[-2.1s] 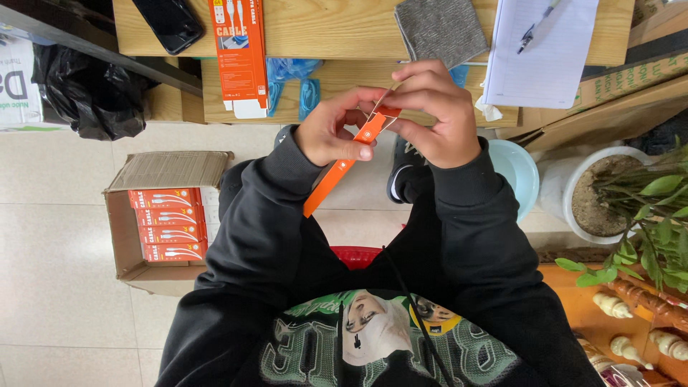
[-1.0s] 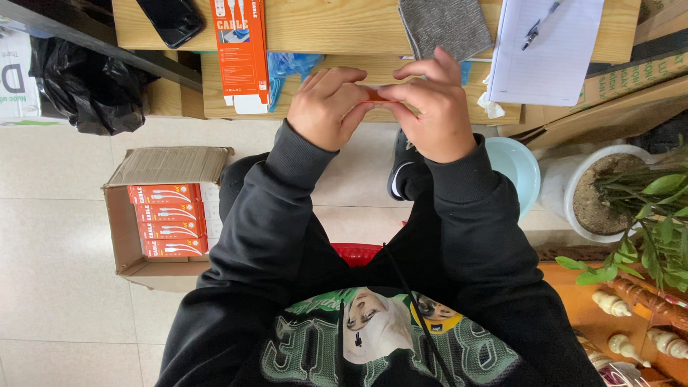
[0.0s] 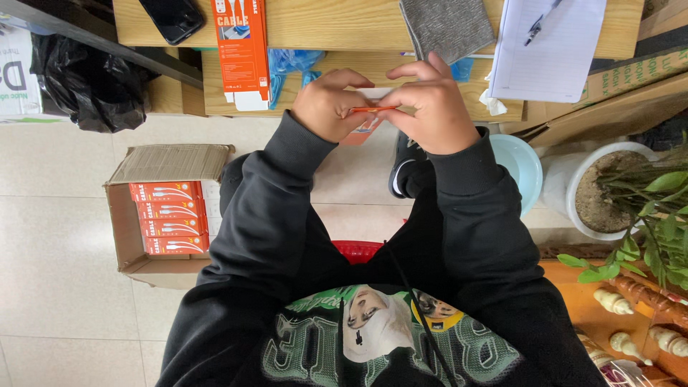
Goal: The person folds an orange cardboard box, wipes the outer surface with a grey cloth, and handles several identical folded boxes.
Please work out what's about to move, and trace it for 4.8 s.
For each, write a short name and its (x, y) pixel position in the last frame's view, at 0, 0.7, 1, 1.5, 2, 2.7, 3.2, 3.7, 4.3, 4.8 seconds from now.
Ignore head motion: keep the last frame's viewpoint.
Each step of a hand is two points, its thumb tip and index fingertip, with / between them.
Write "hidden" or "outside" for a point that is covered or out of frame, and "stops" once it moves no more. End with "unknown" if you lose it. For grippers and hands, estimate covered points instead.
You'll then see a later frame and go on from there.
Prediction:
orange cable box: (365, 121) (363, 137) (367, 151) (375, 154) (370, 169) (371, 145) (370, 134) (367, 148) (369, 145) (379, 137)
left hand: (377, 116)/(376, 112) (377, 114)/(360, 120) (371, 106)/(357, 123) (375, 106)/(378, 109) (370, 104)/(364, 118) (375, 118)/(369, 120) (377, 117)/(352, 119) (372, 104)/(365, 117) (377, 108)/(360, 119) (379, 117)/(365, 108)
right hand: (382, 113)/(379, 110) (374, 121)/(387, 126) (381, 110)/(389, 133) (383, 106)/(387, 113) (391, 108)/(387, 120) (379, 119)/(384, 129) (379, 115)/(398, 123) (382, 108)/(387, 128) (382, 106)/(380, 119) (384, 106)/(391, 110)

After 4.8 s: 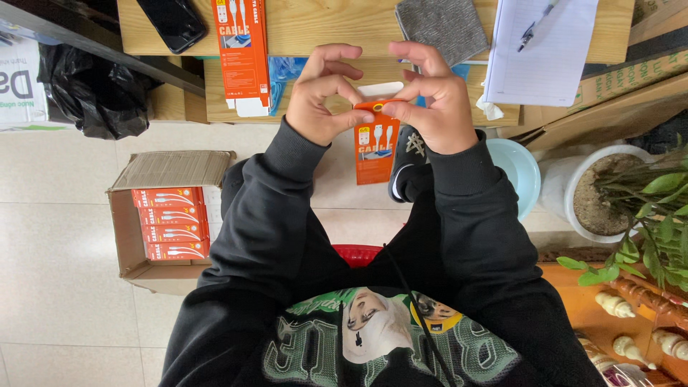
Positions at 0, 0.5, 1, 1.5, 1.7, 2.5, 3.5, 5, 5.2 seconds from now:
orange cable box: (377, 140) (369, 111) (364, 116) (369, 114) (374, 115) (367, 141) (372, 144) (315, 75) (301, 79)
left hand: (377, 121)/(363, 112) (368, 96)/(369, 102) (366, 99)/(362, 105) (369, 108)/(372, 107) (379, 115)/(372, 114) (366, 112)/(365, 119) (376, 113)/(374, 117) (314, 69)/(262, 27) (307, 93)/(245, 42)
right hand: (382, 110)/(388, 114) (382, 95)/(377, 99) (382, 102)/(386, 102) (381, 107)/(388, 110) (374, 114)/(381, 120) (379, 112)/(384, 123) (380, 111)/(383, 120) (323, 140)/(316, 108) (312, 114)/(310, 78)

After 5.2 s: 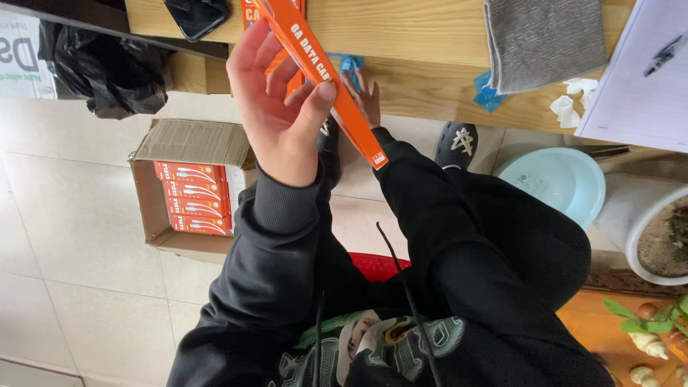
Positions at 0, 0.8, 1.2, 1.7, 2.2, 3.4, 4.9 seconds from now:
orange cable box: (323, 73) (347, 11) (337, 18) (309, 69) (279, 124) stops
cable in blue plastic bag: (349, 71) (368, 103) (439, 79) (393, 52) (336, 47) outside hidden
grey cloth: (543, 40) (543, 40) (543, 40) (543, 40) (465, 36) (422, 48) (437, 43)
left hand: (333, 91)/(267, 34) (357, 28)/outside (356, 25)/outside (366, 38)/(360, 39) (315, 13)/(312, 16) (310, 48)/(375, 25) (333, 51)/(390, 27)
right hand: (321, 104)/(320, 66) (363, 92)/(363, 64) (439, 58)/(430, 69) (463, 48)/(459, 42) (467, 37)/(468, 65) (364, 95)/(359, 52) (366, 95)/(362, 48)

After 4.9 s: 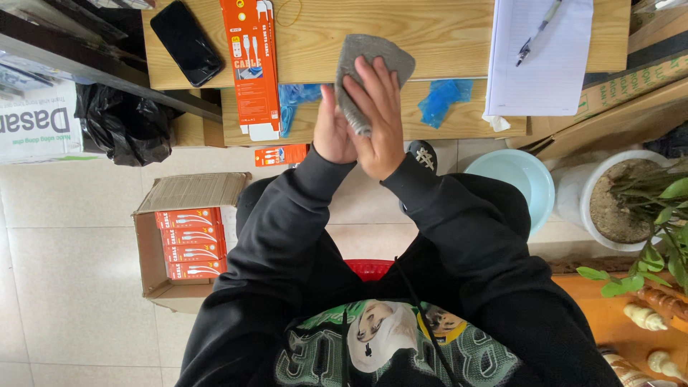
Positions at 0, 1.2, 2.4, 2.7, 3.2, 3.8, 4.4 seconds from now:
orange cable box: (282, 155) (282, 155) outside (335, 25) (336, 72) (364, 93) (362, 99)
cable in blue plastic bag: hidden (273, 28) (214, 33) (325, 75) (353, 106) (466, 68) (401, 96)
grey cloth: (373, 75) (418, 37) stops
left hand: (323, 89)/(373, 65) outside (184, 17)/(193, 16) (314, 67)/(311, 31) (360, 101)/(366, 90) (334, 108)/(359, 80) (339, 113)/(367, 89)
right hand: (354, 124)/(347, 84) (330, 95)/(342, 86) (463, 36)/(457, 24) (383, 99)/(375, 77) (356, 107)/(367, 91) (481, 70)/(493, 68) (410, 95)/(415, 92)

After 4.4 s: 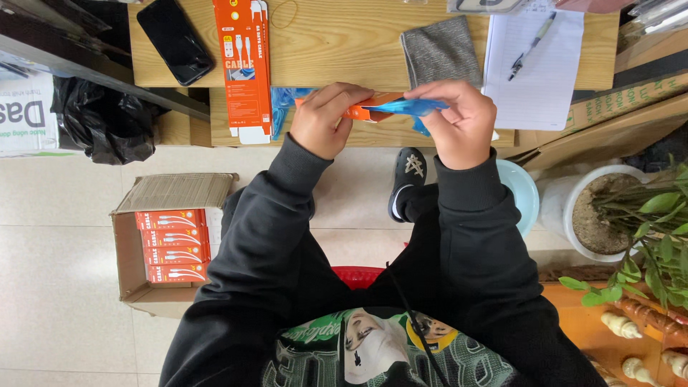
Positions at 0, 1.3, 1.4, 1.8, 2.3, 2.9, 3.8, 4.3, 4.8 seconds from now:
orange cable box: (368, 109) (372, 130) (375, 129) (369, 149) (369, 138) (374, 135) (373, 146) (376, 137) (372, 132)
left hand: (340, 119)/(370, 97) (376, 124)/(382, 114) (373, 123)/(378, 116) (374, 131)/(366, 136) (369, 128)/(359, 127) (359, 120)/(352, 121) (369, 135)/(362, 132) (365, 125)/(351, 86) (362, 118)/(355, 92)
right hand: (414, 106)/(420, 103) (380, 125)/(386, 126) (378, 127)/(384, 126) (376, 134)/(384, 138) (380, 132)/(385, 113) (376, 127)/(381, 102) (373, 132)/(378, 120) (390, 117)/(399, 110) (394, 114)/(397, 109)

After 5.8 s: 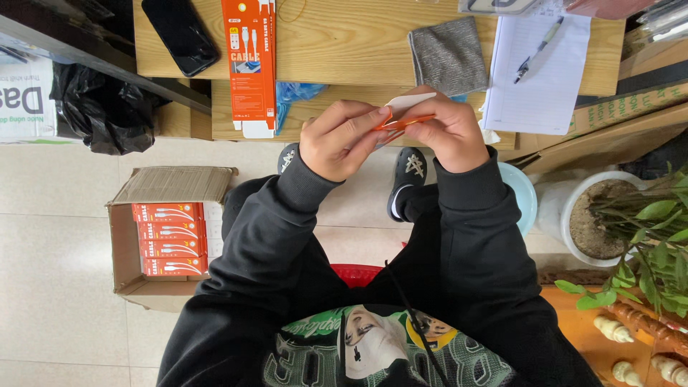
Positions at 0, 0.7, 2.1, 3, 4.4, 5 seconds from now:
orange cable box: (396, 127) (388, 139) (384, 147) (376, 177) (383, 142) (380, 146)
left hand: (383, 133)/(390, 116) (375, 126)/(378, 114) (397, 149)/(388, 126) (369, 131)/(379, 130) (399, 167)/(399, 98) (396, 170)/(402, 112)
right hand: (405, 129)/(400, 127) (401, 120)/(410, 110) (411, 122)/(416, 115) (395, 131)/(393, 129) (413, 136)/(416, 106) (425, 119)/(415, 119)

